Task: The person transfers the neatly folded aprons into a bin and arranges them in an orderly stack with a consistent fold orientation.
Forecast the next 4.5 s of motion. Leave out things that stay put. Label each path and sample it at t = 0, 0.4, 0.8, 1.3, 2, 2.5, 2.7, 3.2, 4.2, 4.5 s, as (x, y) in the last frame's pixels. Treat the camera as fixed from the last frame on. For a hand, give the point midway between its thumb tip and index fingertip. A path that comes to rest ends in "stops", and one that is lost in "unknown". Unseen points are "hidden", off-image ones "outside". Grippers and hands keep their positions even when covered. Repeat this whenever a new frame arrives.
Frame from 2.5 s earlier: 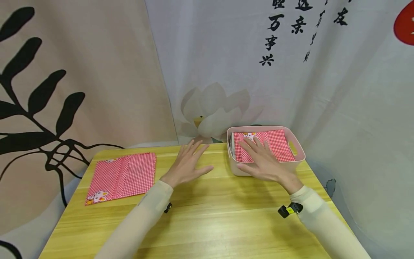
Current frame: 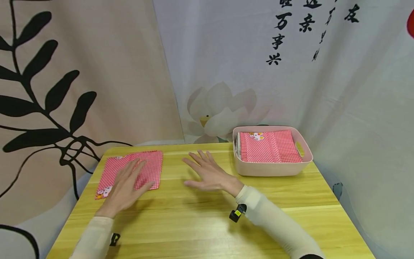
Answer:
left hand: (145, 171) (135, 169) (132, 167) (127, 165) (118, 167) (115, 172) (115, 174) (115, 176) (119, 176) (121, 176)

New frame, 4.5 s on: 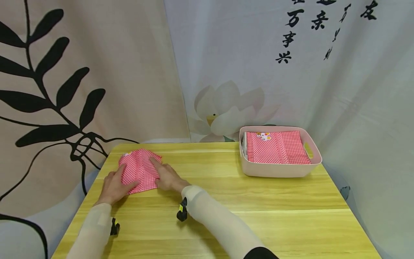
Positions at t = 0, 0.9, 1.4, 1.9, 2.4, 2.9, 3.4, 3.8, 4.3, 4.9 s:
folded pink checkered apron: (139, 170) (151, 170) (161, 162) (172, 152) (186, 146) (198, 143) (208, 143) (223, 141) (239, 141) (251, 140)
left hand: (127, 172) (135, 171) (143, 163) (151, 155) (165, 148) (177, 146) (187, 144) (201, 142) (216, 141) (228, 139)
right hand: (149, 168) (165, 167) (176, 158) (189, 150) (203, 145) (215, 144) (226, 143) (239, 143) (255, 144) (267, 143)

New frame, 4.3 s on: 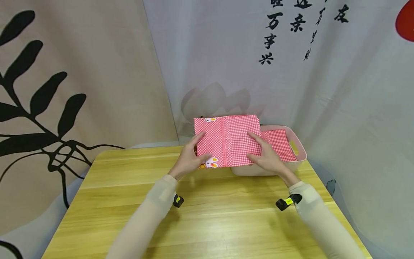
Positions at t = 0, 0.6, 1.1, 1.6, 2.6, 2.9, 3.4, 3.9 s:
folded pink checkered apron: (227, 141) (239, 139) (242, 138) (246, 138) (251, 139) (255, 139) (260, 138) (263, 139)
left hand: (205, 143) (216, 140) (220, 139) (224, 140) (230, 140) (233, 140) (238, 140) (243, 140)
right hand: (243, 143) (254, 142) (257, 141) (261, 140) (266, 141) (270, 141) (275, 140) (278, 140)

